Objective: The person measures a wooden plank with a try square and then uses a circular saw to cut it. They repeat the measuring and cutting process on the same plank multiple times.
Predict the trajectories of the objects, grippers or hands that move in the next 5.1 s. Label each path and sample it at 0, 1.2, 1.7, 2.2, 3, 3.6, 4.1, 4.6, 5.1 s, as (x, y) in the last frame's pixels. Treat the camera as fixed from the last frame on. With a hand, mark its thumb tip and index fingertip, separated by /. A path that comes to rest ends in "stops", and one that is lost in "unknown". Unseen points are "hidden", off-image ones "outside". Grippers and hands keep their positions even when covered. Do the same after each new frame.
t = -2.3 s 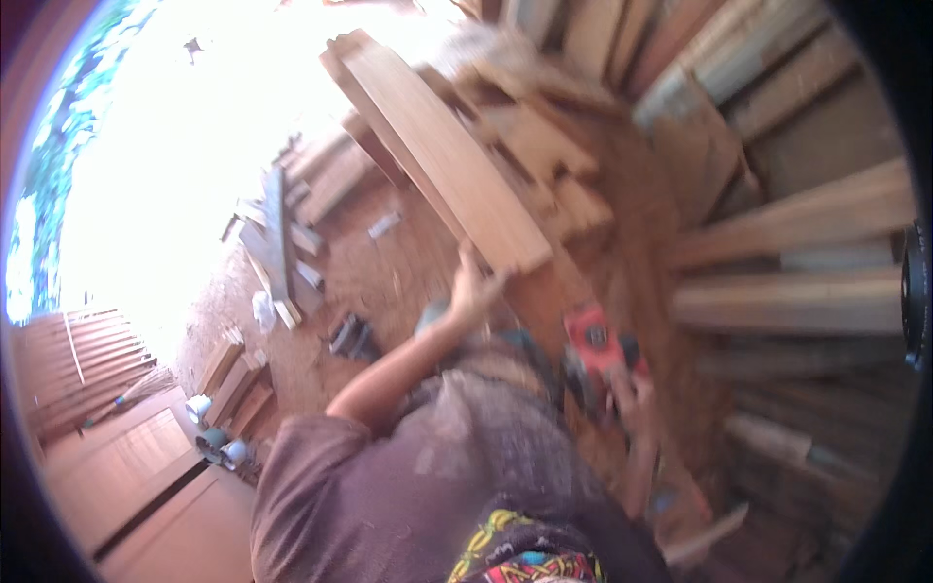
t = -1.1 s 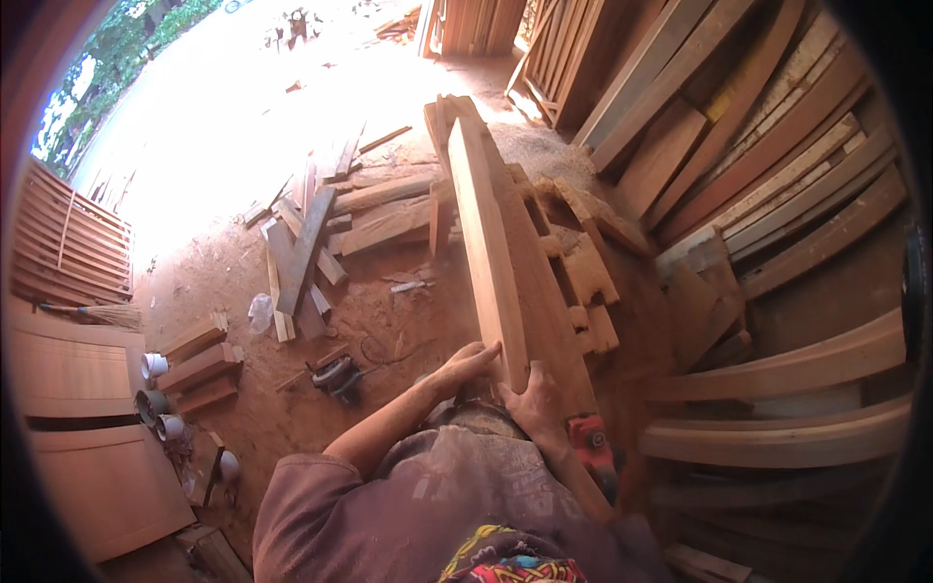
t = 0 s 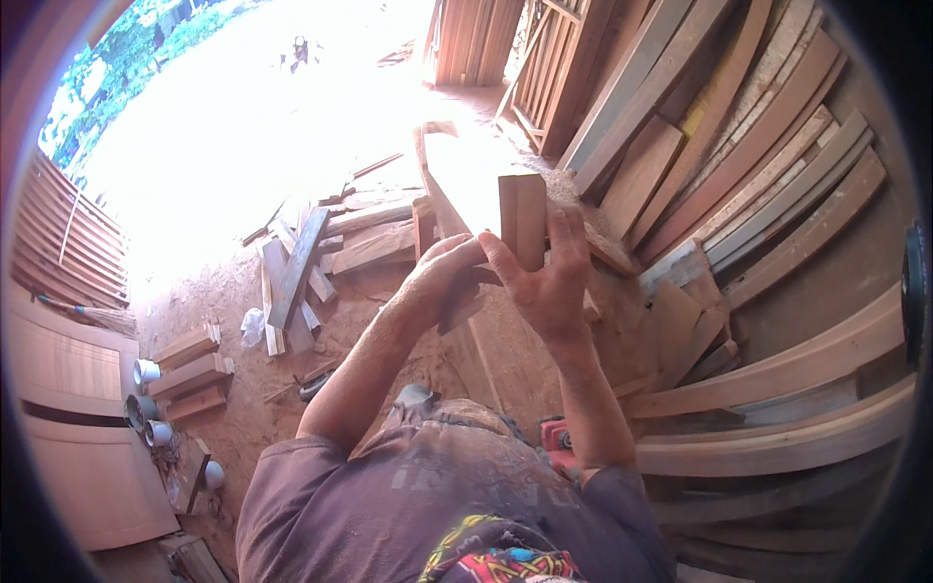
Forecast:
light wooden plank: (488, 192) (478, 245) (475, 258) (479, 245) (481, 251) (487, 244) (482, 249) (488, 236) (494, 229)
metal try square with red handle: (459, 306) (379, 360) (375, 335) (372, 308) (494, 207) (476, 167) (459, 153) (449, 152) (516, 218)
left hand: (480, 232)/(494, 248) (358, 320)/(378, 327) (391, 428)/(392, 421) (373, 351)/(371, 342) (455, 246)/(455, 230) (442, 198)/(442, 193) (429, 179)/(430, 175) (428, 172)/(428, 165) (506, 264)/(533, 215)
right hand: (487, 236)/(525, 198) (501, 370)/(530, 338) (496, 391)/(522, 371) (501, 377)/(528, 347) (500, 366)/(524, 341) (525, 377)/(553, 331) (530, 386)/(566, 353) (540, 385)/(570, 352) (563, 369)/(589, 342)

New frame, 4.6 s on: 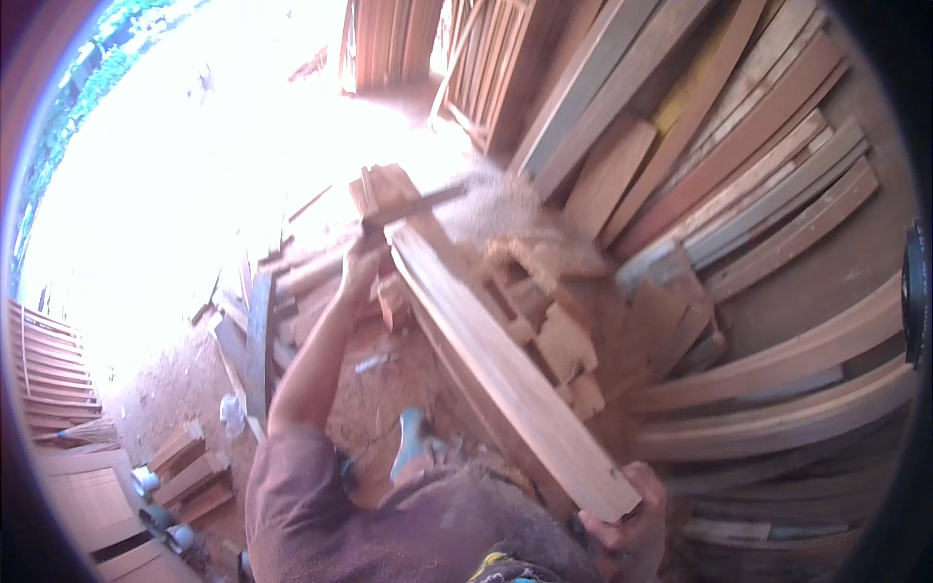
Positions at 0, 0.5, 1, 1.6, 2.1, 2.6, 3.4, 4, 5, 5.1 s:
light wooden plank: (496, 357) (506, 359) (663, 258) (478, 324) (485, 339) (506, 375) (518, 377) (512, 405) (505, 419) (505, 418)
metal try square with red handle: (405, 210) (530, 343) (570, 241) (351, 385) (416, 399) (488, 411) (448, 383) (359, 357) (462, 263) (466, 256)
left hand: (385, 244)/(383, 230) (526, 395)/(550, 338) (622, 344)/(596, 265) (381, 371)/(371, 377) (484, 422)/(470, 413) (525, 421)/(515, 407) (490, 388)/(496, 376) (373, 415)/(375, 390) (413, 322)/(416, 300) (409, 309)/(412, 289)
right hand: (587, 519)/(608, 479) (598, 483)/(619, 453) (523, 438)/(564, 373) (511, 417)/(536, 391) (539, 461)/(558, 431) (559, 482)/(591, 430) (544, 462)/(571, 408) (522, 477)/(557, 441) (530, 506)/(561, 473) (537, 510)/(573, 472)

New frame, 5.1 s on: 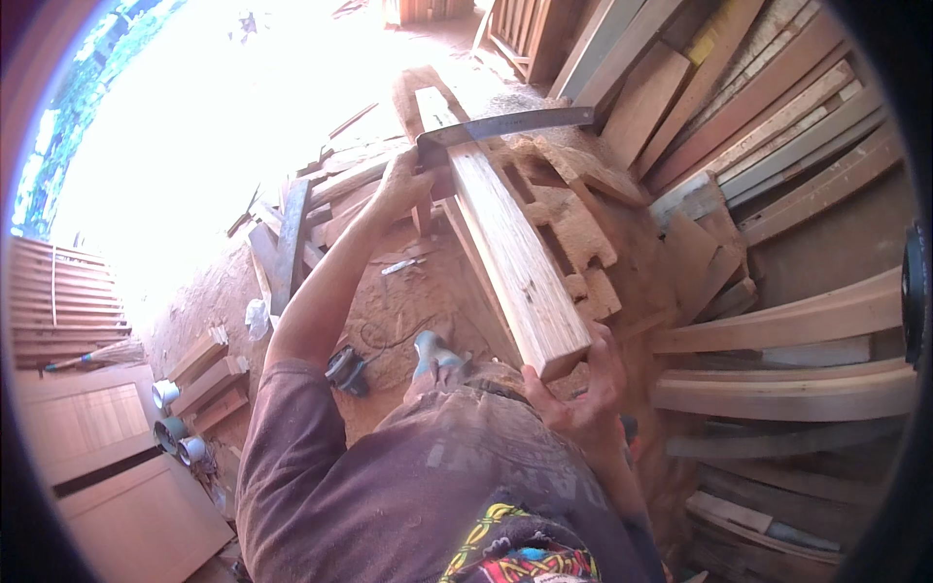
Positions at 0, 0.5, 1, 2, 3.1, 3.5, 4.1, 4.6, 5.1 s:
light wooden plank: (503, 240) (501, 241) (502, 241) (520, 244) (521, 155) (499, 144) (491, 141) (488, 212) (501, 219)
metal try square with red handle: (488, 128) (470, 97) (468, 105) (480, 115) (366, 171) (349, 272) (366, 262) (420, 221) (512, 193)
red electric planer: (627, 437) (627, 437) (627, 437) (627, 437) (627, 437) (627, 437) (627, 437) (627, 437) (603, 435)
left hand: (431, 171)/(436, 157) (427, 134)/(429, 123) (429, 137)/(430, 128) (446, 161)/(445, 150) (378, 242)/(372, 231) (357, 311)/(354, 309) (371, 304)/(366, 299) (408, 285)/(399, 272) (478, 230)/(475, 216)
right hand: (532, 368)/(573, 314) (549, 394)/(586, 343) (558, 413)/(597, 371) (560, 366)/(599, 319) (574, 225)/(600, 178) (538, 205)/(569, 154) (531, 208)/(566, 148) (540, 351)/(565, 320) (617, 441)/(630, 435)

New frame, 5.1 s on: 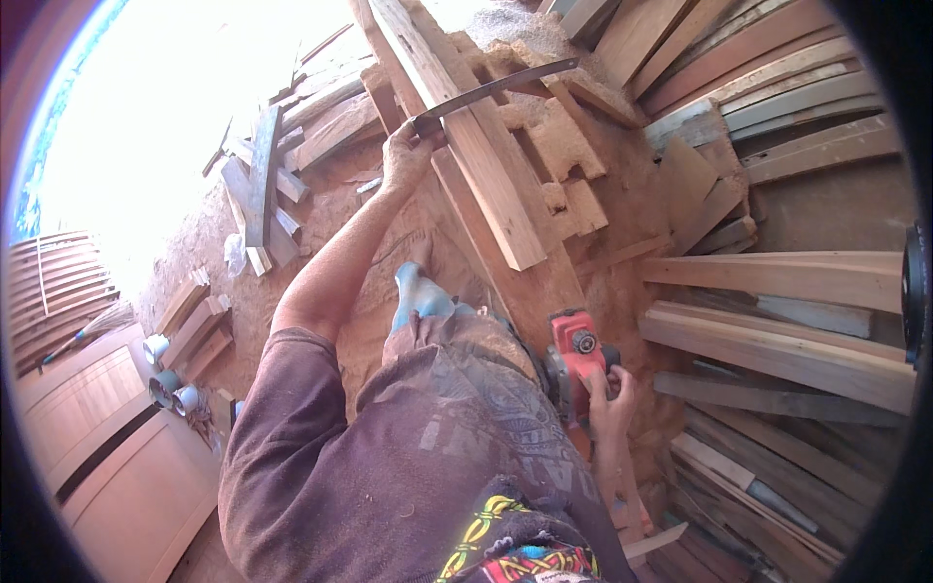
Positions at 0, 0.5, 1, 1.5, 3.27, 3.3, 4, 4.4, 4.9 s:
metal try square with red handle: (478, 95) (485, 97) (441, 89) (316, 147) (422, 133) (423, 132) (423, 134) (427, 137) (427, 127)
red electric planer: (580, 364) (582, 365) (532, 260) (482, 179) (376, 27) (374, 24) outside outside (480, 66)
left hand: (439, 135)/(437, 120) (439, 133)/(443, 118) (417, 140)/(411, 128) (328, 188)/(323, 188) (449, 137)/(427, 144) (451, 138)/(427, 144) (452, 139)/(428, 146) (458, 143)/(430, 150) (457, 136)/(428, 140)
right hand: (598, 371)/(613, 365) (607, 379)/(585, 388) (571, 276)/(566, 303) (532, 189)/(531, 225) (408, 5)/(422, 37) (404, 1)/(422, 33) outside outside (541, 46)/(525, 89)

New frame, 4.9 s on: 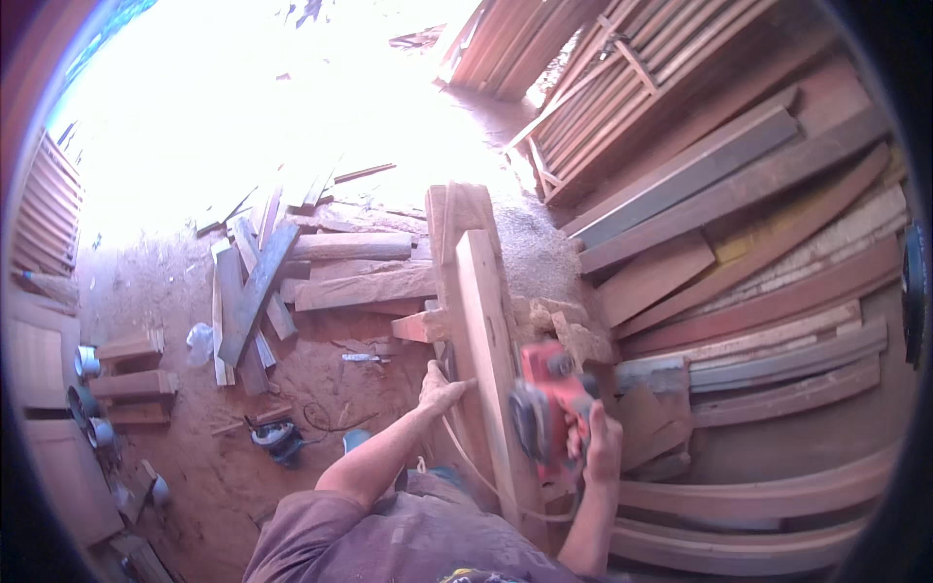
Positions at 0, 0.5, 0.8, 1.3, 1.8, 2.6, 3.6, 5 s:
light wooden plank: (493, 372) (493, 372) (493, 372) (493, 372) (495, 399) (503, 406) (498, 380) (492, 377)
metal try square with red handle: (446, 359) (391, 362) (340, 382) (338, 308) (481, 241) (492, 242) (377, 290) (374, 404)
red electric planer: (554, 411) (549, 557) (535, 567) (536, 569) (549, 573) stops
left hand: (472, 381)/(442, 369) (402, 368)/(387, 369) (323, 389)/(321, 387) (334, 366)/(327, 353) (430, 270)/(428, 258) (447, 264)/(449, 254) (361, 341)/(356, 333) (364, 447)/(376, 434)
right hand: (602, 401)/(569, 416) (565, 561)/(547, 570) (542, 567)/(528, 574) (540, 560)/(550, 558) (498, 531)/(527, 513) (506, 554)/(539, 533) (473, 488)/(525, 459) (532, 429)/(537, 409)

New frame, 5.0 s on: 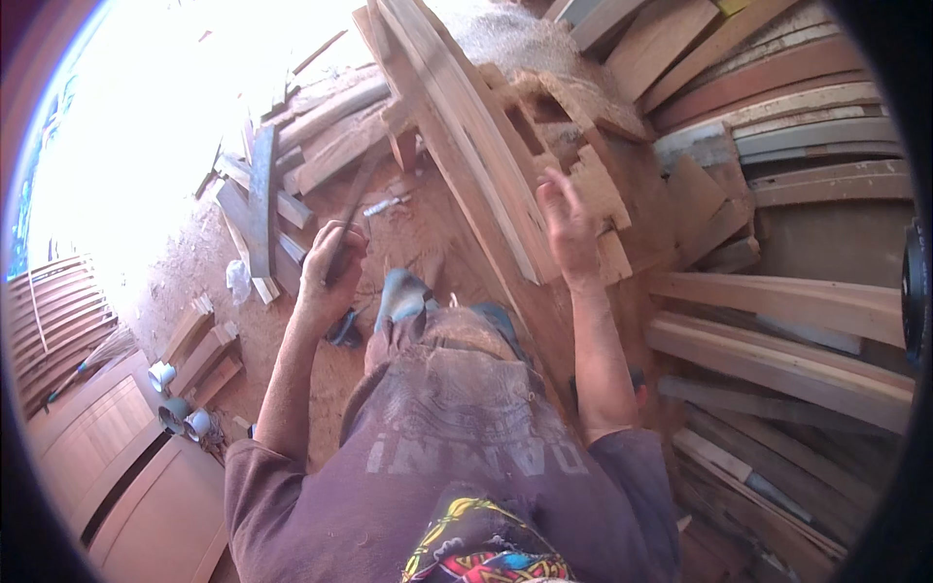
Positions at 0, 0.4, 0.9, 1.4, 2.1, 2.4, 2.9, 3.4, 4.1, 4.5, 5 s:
metal try square with red handle: (350, 216) (465, 279) (460, 285) (476, 271) hidden hidden hidden (434, 426) (441, 423) (447, 433) (410, 426)
blue-grey circular saw: (344, 329) (344, 329) (344, 329) (344, 329) (344, 329) (344, 329) (344, 329) (344, 329) (337, 317) (347, 336) (338, 352)
left hand: (358, 268)/(361, 246) (383, 311)/(392, 289) (373, 321)/(380, 300) (398, 317)/(410, 302) (532, 358)/(539, 330) (482, 325)/(475, 299) (384, 373)/(372, 361) (419, 410)/(403, 391) (421, 396)/(418, 397) (414, 394)/(410, 393) (382, 388)/(378, 383)
right hand: (541, 188)/(548, 171) (556, 217)/(551, 215) (540, 228)/(540, 223) (552, 255)/(568, 230) (623, 454)/(641, 445) (588, 453)/(607, 441) (654, 415)/(667, 403) (399, 379)/(395, 367) (370, 321)/(359, 307) (366, 347)/(368, 336) (371, 377)/(374, 355)

